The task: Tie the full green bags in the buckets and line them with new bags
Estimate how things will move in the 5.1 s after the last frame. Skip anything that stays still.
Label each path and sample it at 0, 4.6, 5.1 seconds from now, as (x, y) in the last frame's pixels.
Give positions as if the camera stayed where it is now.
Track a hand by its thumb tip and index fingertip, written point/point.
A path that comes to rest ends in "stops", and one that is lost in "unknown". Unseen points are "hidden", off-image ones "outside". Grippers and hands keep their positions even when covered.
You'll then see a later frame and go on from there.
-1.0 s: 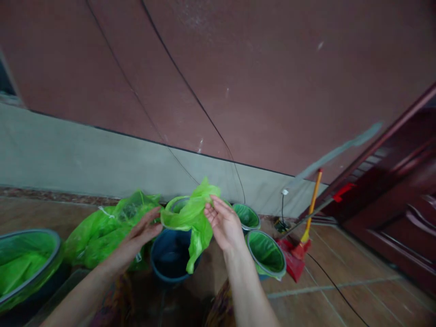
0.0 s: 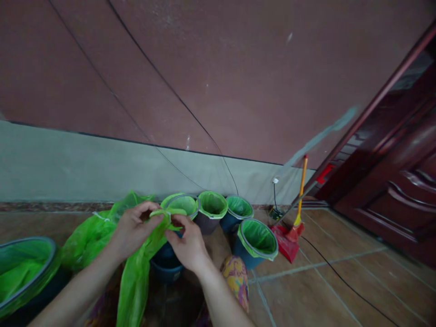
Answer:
green plastic bin liner: (142, 254) (166, 307) (146, 296)
left hand: (164, 215)/(161, 219) (160, 294)/(163, 287) unknown

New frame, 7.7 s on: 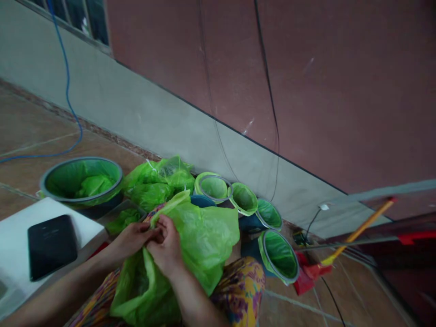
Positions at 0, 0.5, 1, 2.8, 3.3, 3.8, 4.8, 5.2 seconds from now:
green plastic bin liner: (185, 250) (139, 252) (144, 250) (133, 221) (148, 226) (194, 203) (201, 219) (204, 221)
left hand: (164, 234)/(156, 240) (116, 223)/(118, 227) (110, 221)/(113, 223) unknown
right hand: (144, 242)/(156, 218) (189, 228)/(199, 220) (218, 227)/(217, 224) (238, 243)/(238, 237) (223, 248)/(220, 242) (209, 218)/(210, 211) (214, 221)/(212, 219) (226, 226)/(226, 225)

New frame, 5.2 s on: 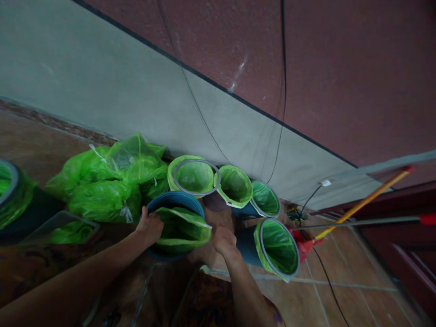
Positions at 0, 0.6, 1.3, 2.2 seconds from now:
green plastic bin liner: (180, 230) (174, 227) (172, 227) (168, 229)
left hand: (156, 227)/(158, 233) (149, 223)/(151, 230) (146, 205)/(148, 206) (162, 198)/(160, 202)
right hand: (210, 232)/(211, 230) (203, 208)/(200, 209) (209, 217)/(209, 212) (200, 209)/(197, 209)

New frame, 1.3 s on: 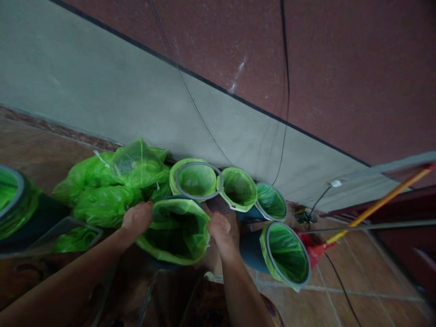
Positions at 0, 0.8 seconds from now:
left hand: (148, 211)/(150, 212) (164, 202)/(162, 207)
right hand: (212, 222)/(212, 217) (203, 213)/(200, 213)

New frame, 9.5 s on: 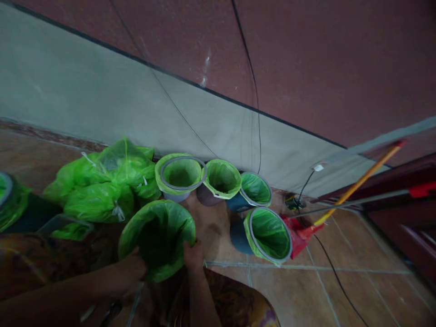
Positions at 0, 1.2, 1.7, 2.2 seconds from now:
green plastic bin liner: (158, 239) hidden (155, 246) (154, 249)
blue plastic bucket: (158, 243) hidden (155, 248) (154, 252)

